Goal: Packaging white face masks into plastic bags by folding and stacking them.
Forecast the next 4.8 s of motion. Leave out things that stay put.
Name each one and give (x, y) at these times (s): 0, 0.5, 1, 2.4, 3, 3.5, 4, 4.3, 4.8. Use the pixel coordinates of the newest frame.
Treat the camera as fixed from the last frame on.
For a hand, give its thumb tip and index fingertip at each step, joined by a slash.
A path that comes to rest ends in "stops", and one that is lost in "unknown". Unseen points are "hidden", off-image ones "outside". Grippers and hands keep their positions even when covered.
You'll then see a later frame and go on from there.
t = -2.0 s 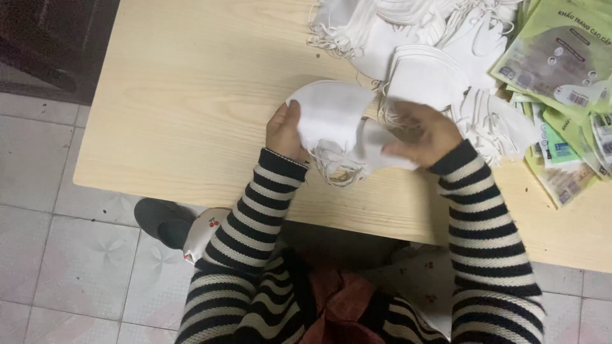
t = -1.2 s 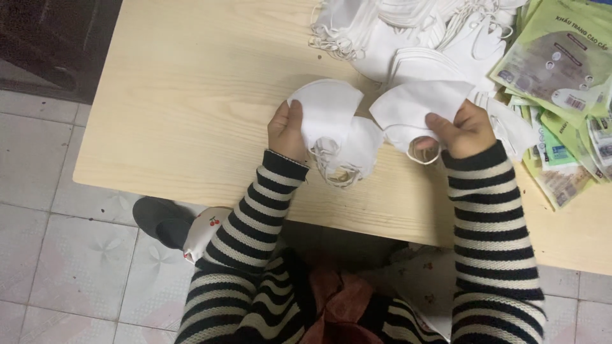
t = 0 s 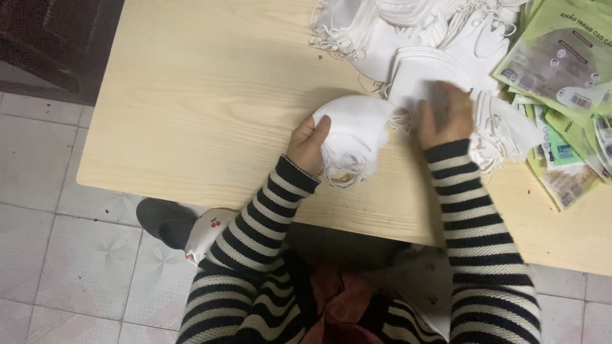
stack of white face masks: (352, 132) (359, 140) (345, 143) (358, 145) stops
white face mask: (426, 80) (420, 93) (393, 121) hidden hidden hidden hidden hidden hidden
white face mask: hidden hidden (431, 76) (430, 83) (359, 138) hidden hidden hidden hidden
white face mask: hidden hidden hidden hidden (428, 80) (428, 80) (426, 92) (406, 111) (362, 141)
left hand: (328, 114)/(336, 109) (338, 122)/(345, 120) (334, 117)/(341, 114) (338, 129)/(346, 124) (330, 114)/(337, 112) (341, 124)/(344, 118) (341, 125)/(345, 121) (337, 123)/(343, 120) (324, 115)/(337, 118)
right hand: (422, 98)/(442, 83) (444, 98)/(453, 97) (416, 108)/(419, 106) (466, 83)/(470, 88) (383, 126)/(387, 125) (439, 96)/(474, 63) (459, 91)/(462, 92) (434, 106)/(442, 102) (386, 133)/(392, 132)

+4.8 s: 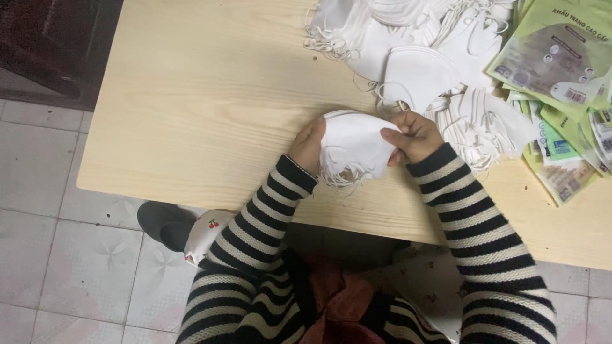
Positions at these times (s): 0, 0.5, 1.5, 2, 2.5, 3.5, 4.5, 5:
stack of white face masks: (352, 145) (359, 149) (351, 152) (353, 155) (353, 162) (347, 159) (360, 151) (360, 151)
white face mask: (421, 76) (421, 76) (403, 115) (359, 146) (356, 151) (396, 146) hidden hidden
white face mask: hidden hidden (415, 73) (415, 73) (415, 73) (415, 73) (415, 73) (407, 82)
left hand: (320, 115)/(334, 117) (343, 129)/(349, 128) (337, 127)/(345, 118) (340, 124)/(346, 129) (350, 135)/(351, 138) (337, 127)/(336, 128) (336, 126)/(345, 119) (336, 127)/(346, 114)
right hand: (382, 132)/(388, 130) (427, 94)/(451, 66) (436, 105)/(442, 99) (383, 134)/(387, 128) (364, 145)/(371, 127) (401, 135)/(410, 122) (420, 88)/(440, 62) (438, 83)/(446, 80)

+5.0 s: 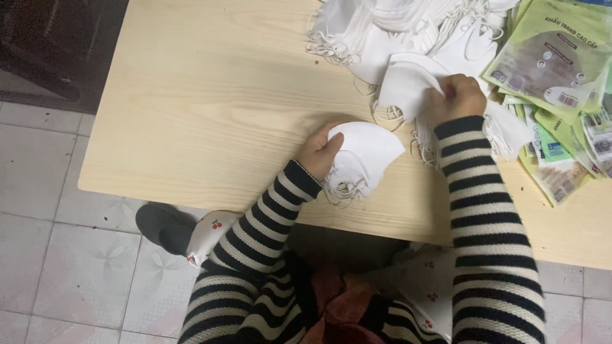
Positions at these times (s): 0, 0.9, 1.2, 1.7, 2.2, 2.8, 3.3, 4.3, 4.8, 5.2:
stack of white face masks: (361, 155) (341, 157) (357, 157) (362, 155) (351, 161) (359, 156) (356, 155) (353, 162) (372, 126) (419, 95)
white face mask: (409, 88) (377, 149) (364, 150) hidden hidden hidden hidden hidden hidden hidden
white face mask: hidden (422, 84) (422, 84) (418, 86) (392, 128) hidden hidden hidden hidden hidden
white face mask: hidden hidden hidden hidden (414, 76) (414, 76) (405, 81) (334, 121) (317, 119) (350, 147)
left hand: (338, 131)/(347, 119) (333, 126)/(340, 116) (347, 131)/(349, 121) (345, 135)/(349, 125) (337, 130)/(344, 127) (341, 144)/(341, 122) (338, 146)/(347, 126) (309, 111)/(303, 92) (297, 106)/(304, 101) (334, 133)/(343, 130)
right hand: (436, 90)/(444, 86) (403, 130)/(403, 123) (390, 131)/(390, 126) (437, 94)/(451, 82) (412, 121)/(415, 117) (413, 95)/(417, 86) (428, 78)/(432, 72) (358, 131)/(368, 108) (369, 131)/(392, 92) (418, 106)/(449, 68)

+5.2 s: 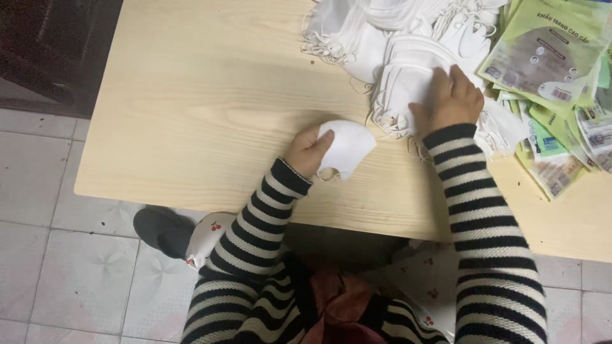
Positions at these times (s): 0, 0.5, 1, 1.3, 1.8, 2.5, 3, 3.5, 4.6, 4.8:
white face mask: (413, 94) (413, 94) (382, 145) (364, 153) hidden hidden hidden hidden hidden hidden
white face mask: hidden hidden hidden (418, 89) (418, 89) (418, 89) (417, 91) (410, 103) hidden hidden
left hand: (331, 133)/(339, 129) (335, 130)/(345, 130) (327, 127)/(337, 132) (339, 127)/(352, 136) (337, 128)/(347, 135) (337, 126)/(348, 131) (336, 128)/(346, 130) (333, 127)/(342, 129) (329, 135)/(336, 134) (335, 130)/(343, 130)
right hand: (413, 104)/(443, 65) (420, 101)/(429, 75) (388, 131)/(392, 125) (365, 142)/(370, 139) (399, 101)/(414, 83) (417, 110)/(441, 89) (419, 113)/(438, 79) (411, 103)/(427, 93) (390, 103)/(403, 88) (418, 111)/(441, 78)

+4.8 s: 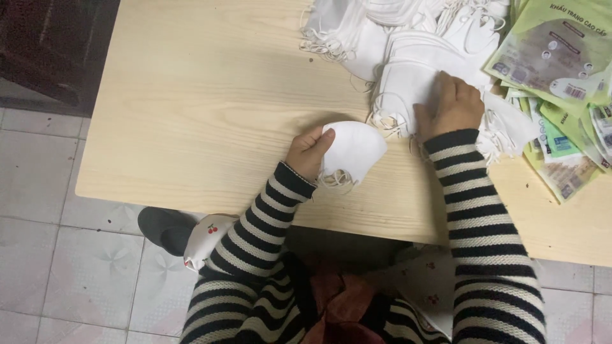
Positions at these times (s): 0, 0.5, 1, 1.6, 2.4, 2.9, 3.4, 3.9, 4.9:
small stack of white face masks: (352, 150) (343, 143) (342, 152) (353, 149) (339, 147) (352, 146) (353, 148) (352, 148) (341, 145)
white face mask: (413, 90) (403, 106) (355, 146) hidden hidden hidden hidden hidden hidden
white face mask: hidden hidden (412, 90) (412, 90) (358, 140) hidden hidden hidden hidden
white face mask: hidden hidden hidden hidden (405, 92) (405, 92) (405, 92) (405, 92) (392, 123)
left hand: (332, 130)/(341, 130) (327, 124)/(336, 124) (330, 127)/(339, 127) (329, 130)/(339, 126) (321, 122)/(330, 117) (328, 127)/(335, 125) (329, 129)/(337, 127) (330, 130)/(337, 129) (322, 123)/(329, 121)
right hand: (420, 110)/(443, 75) (419, 92)/(430, 90) (363, 134)/(371, 130) (415, 107)/(439, 70) (375, 127)/(381, 127) (386, 102)/(392, 94) (420, 111)/(435, 92) (422, 108)/(433, 94) (401, 127)/(404, 111)

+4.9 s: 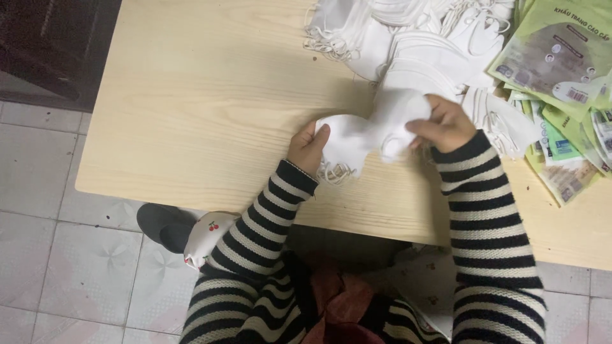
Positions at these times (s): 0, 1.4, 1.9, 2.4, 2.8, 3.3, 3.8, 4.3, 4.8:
small stack of white face masks: (344, 144) (356, 149) (354, 150) (343, 146) (351, 145) (355, 147) (351, 145) (348, 150) (355, 150)
white face mask: hidden (407, 97) (405, 98) (363, 135) hidden hidden hidden hidden hidden
white face mask: hidden hidden hidden (414, 88) (414, 88) (414, 88) (406, 98) (359, 139) hidden
left hand: (326, 122)/(333, 119) (337, 131)/(342, 129) (335, 133)/(340, 125) (328, 122)/(334, 116) (330, 125)/(334, 121) (334, 126)/(339, 123) (331, 123)/(335, 123) (332, 119)/(337, 118) (343, 131)/(347, 125)
right hand: (405, 128)/(408, 111) (422, 109)/(440, 91) (433, 97)/(444, 98) (382, 118)/(387, 116) (377, 120)/(380, 117) (425, 110)/(442, 84) (436, 86)/(441, 88) (384, 125)/(387, 118) (357, 141)/(367, 115)

